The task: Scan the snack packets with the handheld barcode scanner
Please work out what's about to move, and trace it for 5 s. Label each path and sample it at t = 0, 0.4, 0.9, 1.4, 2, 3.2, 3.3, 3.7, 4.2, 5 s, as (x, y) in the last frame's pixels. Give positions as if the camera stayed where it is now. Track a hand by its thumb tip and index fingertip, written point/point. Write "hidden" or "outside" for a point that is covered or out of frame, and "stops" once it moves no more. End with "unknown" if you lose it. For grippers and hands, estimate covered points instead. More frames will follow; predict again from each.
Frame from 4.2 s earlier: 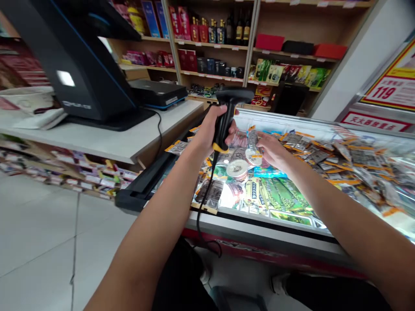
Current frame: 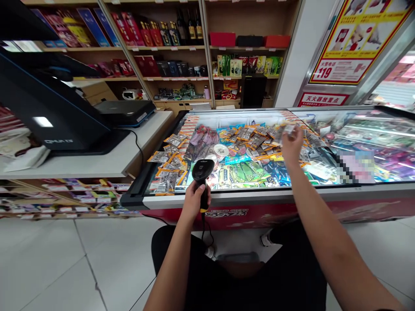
black handheld barcode scanner: (202, 177) (175, 187) (146, 207) (162, 202) (180, 192) (165, 171) (149, 176) (135, 184) (175, 182) (170, 171)
orange-edged snack packet: hidden hidden (170, 176) (186, 165) (192, 167) hidden hidden hidden hidden hidden
orange-edged snack packet: hidden hidden hidden hidden hidden hidden hidden (169, 180) (194, 156) (217, 143)
left hand: (205, 184)/(206, 183) (180, 194)/(181, 192) (149, 215)/(156, 210) (165, 213)/(170, 209) (185, 202)/(188, 199) (166, 179)/(173, 175) (150, 183)/(160, 176) (135, 188)/(146, 182) (177, 191)/(182, 189) (173, 180)/(179, 175)

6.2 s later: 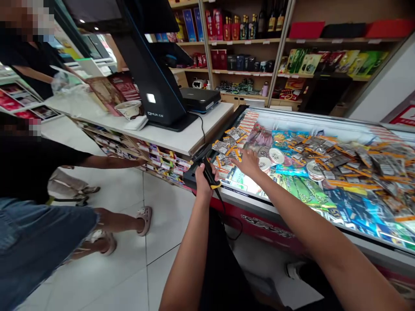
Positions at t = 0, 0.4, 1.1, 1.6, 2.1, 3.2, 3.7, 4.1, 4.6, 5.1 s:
black handheld barcode scanner: (204, 162) (217, 161) (259, 167) (228, 160) (210, 161) (271, 160) (323, 172) (263, 151) (220, 156) (220, 156)
orange-edged snack packet: (232, 155) (236, 155) (282, 153) (387, 143) hidden hidden hidden hidden hidden hidden
orange-edged snack packet: hidden hidden hidden hidden hidden (300, 146) (344, 156) outside hidden hidden
left hand: (204, 163)/(212, 162) (218, 165)/(221, 167) (260, 176)/(262, 175) (230, 165)/(231, 167) (213, 164)/(217, 165) (271, 170)/(274, 172) (324, 182)/(326, 182) (266, 157)/(265, 158) (222, 158)/(224, 163) (222, 161)/(223, 165)
right hand: (231, 160)/(240, 152) (240, 159)/(245, 146) (287, 162)/(281, 145) (389, 144)/(396, 136) (284, 142)/(280, 138) (290, 155)/(293, 150) (330, 165)/(333, 159) (404, 149)/outside (333, 142)/(341, 130) (229, 146)/(236, 143)

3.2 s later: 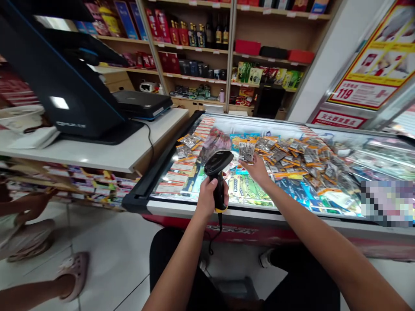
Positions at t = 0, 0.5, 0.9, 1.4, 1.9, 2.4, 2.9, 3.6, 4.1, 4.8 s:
black handheld barcode scanner: (218, 170) (261, 175) (211, 162) (166, 173) (166, 173) (184, 174) (245, 170) (222, 168) (176, 169) (164, 175)
orange-edged snack packet: (246, 151) (279, 156) (325, 143) hidden hidden hidden hidden hidden hidden hidden
orange-edged snack packet: hidden hidden hidden hidden (185, 154) (209, 156) (258, 158) (342, 149) hidden hidden
left hand: (218, 180)/(223, 181) (262, 184)/(266, 183) (214, 167)/(216, 168) (168, 176)/(173, 179) (168, 179)/(171, 182) (185, 180)/(189, 180) (246, 179)/(247, 179) (225, 176)/(225, 175) (181, 178)/(181, 177) (165, 179)/(171, 181)
right hand: (239, 160)/(243, 156) (270, 165)/(273, 160) (315, 145)/(324, 143) (271, 145)/(276, 135) (182, 158)/(191, 154) (207, 166)/(211, 161) (252, 166)/(255, 159) (339, 152)/(337, 152) unknown

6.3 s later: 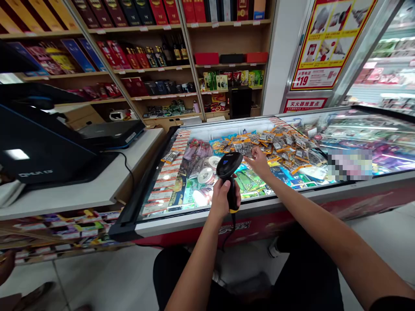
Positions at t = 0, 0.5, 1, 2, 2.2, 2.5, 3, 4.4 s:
black handheld barcode scanner: (228, 172) (190, 175) (148, 189) (154, 192) (179, 186) (213, 178) (222, 176) (235, 158)
orange-edged snack packet: (247, 150) (288, 126) hidden hidden hidden hidden hidden hidden
orange-edged snack packet: (170, 158) (170, 158) (170, 158) (182, 152) (192, 148) (216, 138) (231, 136) hidden
left hand: (230, 181)/(236, 178) (191, 179)/(198, 179) (150, 193)/(157, 198) (155, 198)/(163, 199) (180, 193)/(184, 195) (215, 188)/(217, 189) (225, 186)/(226, 188) (239, 166)/(237, 157)
right hand: (244, 156)/(253, 155) (288, 130)/(293, 124) (269, 133)/(272, 128) (180, 151)/(185, 145) (190, 146)/(196, 140) (213, 139)/(218, 132) (229, 137)/(233, 130) (251, 163)/(246, 158)

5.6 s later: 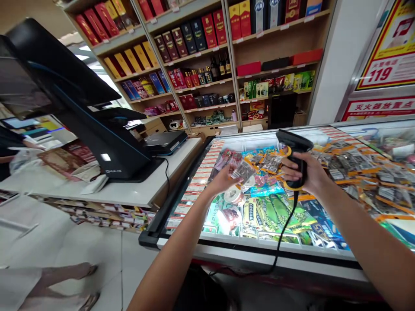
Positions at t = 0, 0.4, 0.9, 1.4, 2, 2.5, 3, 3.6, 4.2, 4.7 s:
black handheld barcode scanner: (296, 151) (266, 184) (269, 182) (357, 172) (332, 180) (289, 201) (253, 212) (331, 165) (323, 168) (293, 188)
orange-edged snack packet: (242, 172) (229, 165) (225, 166) (203, 186) (197, 184) stops
orange-edged snack packet: hidden hidden hidden hidden hidden (225, 174) (224, 181) (194, 195) stops
orange-edged snack packet: hidden hidden hidden hidden hidden hidden hidden hidden (272, 162) (232, 162)
left hand: (243, 180)/(237, 173) (234, 173)/(230, 169) (229, 172)/(224, 168) (209, 181)/(197, 167) unknown
right hand: (293, 156)/(291, 159) (262, 192)/(265, 196) (265, 189)/(265, 190) (366, 173)/(352, 170) (335, 182)/(324, 185) (284, 203)/(282, 206) (246, 221)/(251, 226) (329, 166)/(324, 167) (324, 168)/(318, 171) (288, 192)/(287, 194)

